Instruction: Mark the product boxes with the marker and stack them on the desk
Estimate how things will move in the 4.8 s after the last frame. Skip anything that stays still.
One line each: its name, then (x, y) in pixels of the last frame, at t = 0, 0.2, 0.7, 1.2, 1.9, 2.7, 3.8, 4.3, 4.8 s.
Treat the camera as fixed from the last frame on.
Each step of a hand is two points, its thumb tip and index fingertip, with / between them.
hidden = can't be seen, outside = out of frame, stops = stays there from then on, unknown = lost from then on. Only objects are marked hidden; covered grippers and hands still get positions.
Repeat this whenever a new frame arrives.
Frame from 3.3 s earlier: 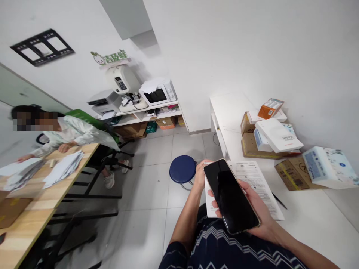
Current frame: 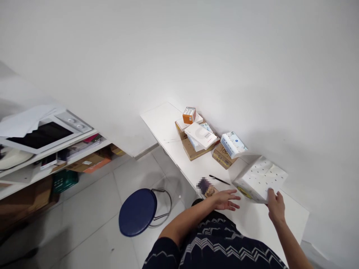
blue and white floral tissue pack: (234, 144) (234, 144) (232, 144) (206, 186) (172, 200) (171, 201) (166, 201) (173, 203) (167, 204)
left hand: (239, 199)/(238, 191) (215, 192)/(216, 189) (185, 192)/(187, 191) (174, 204)/(177, 182) (181, 214)/(163, 206) (180, 212)/(170, 198) (152, 201)/(167, 191) (172, 228)/(151, 193) (174, 216)/(158, 206)

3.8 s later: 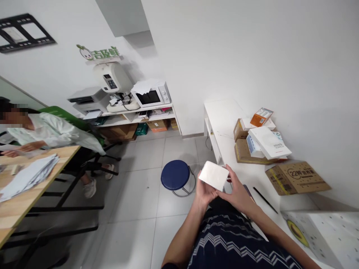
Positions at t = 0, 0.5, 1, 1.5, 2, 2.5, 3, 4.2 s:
black marker pen: (265, 200) (265, 200) (260, 193) (260, 193) (298, 189) (262, 192) (259, 196) (262, 192)
blue and white floral tissue pack: (214, 176) (221, 182) (219, 178) (219, 173) (223, 178) (228, 181) (229, 183) (230, 177)
left hand: (203, 169)/(215, 170) (219, 197)/(208, 163) (224, 191)/(213, 175) (225, 184)/(212, 169) (230, 190)/(210, 168) (234, 195)/(216, 168) (233, 196)/(222, 172) (236, 189)/(219, 166)
right hand: (218, 190)/(224, 165) (227, 191)/(228, 169) (259, 192)/(258, 189) (267, 197)/(265, 198) (285, 188)/(276, 186) (233, 186)/(231, 188) (232, 188)/(231, 191) (260, 199)/(263, 196)

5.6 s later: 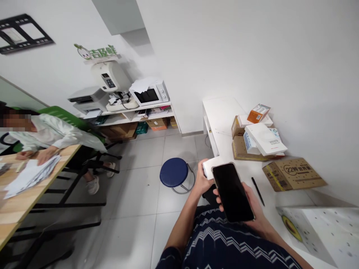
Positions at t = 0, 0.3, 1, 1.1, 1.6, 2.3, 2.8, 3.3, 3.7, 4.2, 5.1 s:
smartphone with picture case: (232, 192) (225, 191) (224, 188) (224, 189) (243, 186) (244, 194) (246, 199) (249, 205) stops
blue and white floral tissue pack: (214, 165) (212, 164) (215, 162) (215, 162) (207, 164) (215, 169) (253, 192) outside outside stops
brown cardboard box with yellow tape: (293, 174) (293, 174) (293, 174) (293, 174) (293, 174) (293, 174) (293, 174) (293, 174) (293, 174) (286, 173) (243, 177)
right hand: (237, 181)/(218, 185) (228, 180)/(212, 184) (226, 178)/(214, 184) (226, 178)/(214, 184) (246, 179)/(237, 176) (237, 194)/(240, 189) (261, 202)/(263, 186) outside (301, 180)/(307, 178) (292, 170)/(314, 179) (249, 183)/(252, 167)

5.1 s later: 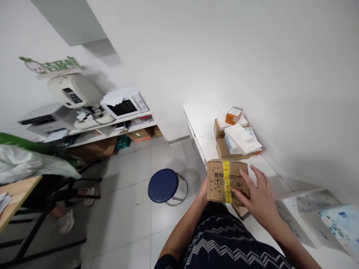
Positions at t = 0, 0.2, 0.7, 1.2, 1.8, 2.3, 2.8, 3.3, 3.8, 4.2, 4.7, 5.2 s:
black marker pen: (243, 187) (243, 187) (243, 187) (243, 187) (243, 187) (243, 187) (243, 187) (243, 187) (243, 187) (243, 187) (242, 186) (273, 199)
brown cardboard box with yellow tape: (228, 182) (224, 176) (211, 180) (208, 185) (208, 187) (214, 184) (203, 183) (203, 183) (196, 176) (198, 175) (204, 177) (223, 199)
left hand: (213, 170)/(224, 175) (206, 170)/(217, 172) (185, 169)/(195, 168) (186, 168)/(196, 171) (186, 175)/(191, 168) (191, 174)/(193, 169) (185, 170)/(197, 171) unknown
right hand: (233, 189)/(234, 172) (228, 181)/(240, 161) (234, 178)/(223, 176) (225, 183)/(219, 174) (222, 175)/(221, 170) (220, 172)/(221, 163) (214, 188)/(213, 171) (215, 194)/(213, 174) (240, 190)/(240, 187) (233, 206)/(235, 195) (243, 188)/(245, 190) (256, 182)/(250, 180)

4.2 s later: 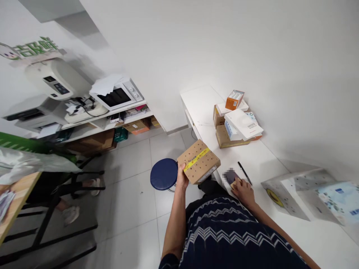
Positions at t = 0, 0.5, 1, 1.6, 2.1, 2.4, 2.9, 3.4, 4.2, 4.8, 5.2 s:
smartphone with picture case: (233, 181) (233, 181) hidden hidden hidden hidden hidden hidden (236, 184) (238, 182) (265, 176)
black marker pen: (245, 173) (241, 171) hidden (233, 180) (239, 184) (242, 188) (241, 185) (283, 155) (245, 177) stops
brown cardboard box with yellow tape: (198, 162) (205, 164) (224, 183) (230, 194) (230, 194) (232, 196) (232, 195) (229, 190) (209, 170) (209, 162) (204, 162)
left hand: (185, 164)/(185, 158) (189, 166)/(185, 155) (199, 178)/(196, 158) (212, 188)/(208, 167) (213, 189)/(209, 169) (216, 190)/(212, 170) (215, 188)/(211, 169) (207, 186)/(205, 166) (191, 172)/(187, 162) (190, 168)/(181, 153) (188, 167)/(179, 154)
right hand: (233, 189)/(235, 179) (242, 172)/(245, 174) (261, 164)/(254, 163) (221, 172)/(218, 174) (222, 176)/(219, 179) (223, 178)/(219, 180) (222, 177)/(218, 180) (262, 146)/(256, 149) (233, 185)/(236, 178) (237, 181)/(235, 177) (277, 171)/(251, 165)

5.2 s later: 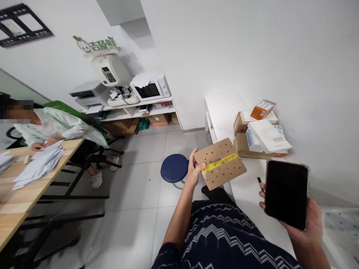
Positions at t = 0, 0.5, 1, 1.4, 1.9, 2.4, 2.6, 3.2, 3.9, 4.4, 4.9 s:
smartphone with picture case: (286, 194) (229, 189) (229, 185) (227, 193) (227, 196) (231, 190) (245, 189) (246, 198) (251, 204) stops
brown cardboard box with yellow tape: (220, 163) (221, 162) (213, 173) (231, 169) (234, 172) (213, 163) (206, 160) (222, 165) (292, 176) (306, 186) (306, 186)
left hand: (203, 163)/(196, 149) (207, 167)/(201, 152) (208, 170)/(203, 154) (210, 172)/(207, 157) (212, 172)/(209, 157) unknown
right hand: (303, 192)/(270, 179) (236, 176)/(214, 181) (236, 174)/(216, 173) (232, 180)/(211, 183) (232, 182)/(212, 188) (239, 180)/(220, 184) (247, 184)/(240, 178) (244, 202)/(246, 194) (259, 223)/(261, 222) (276, 175)/(275, 170) (264, 148)/(273, 141)

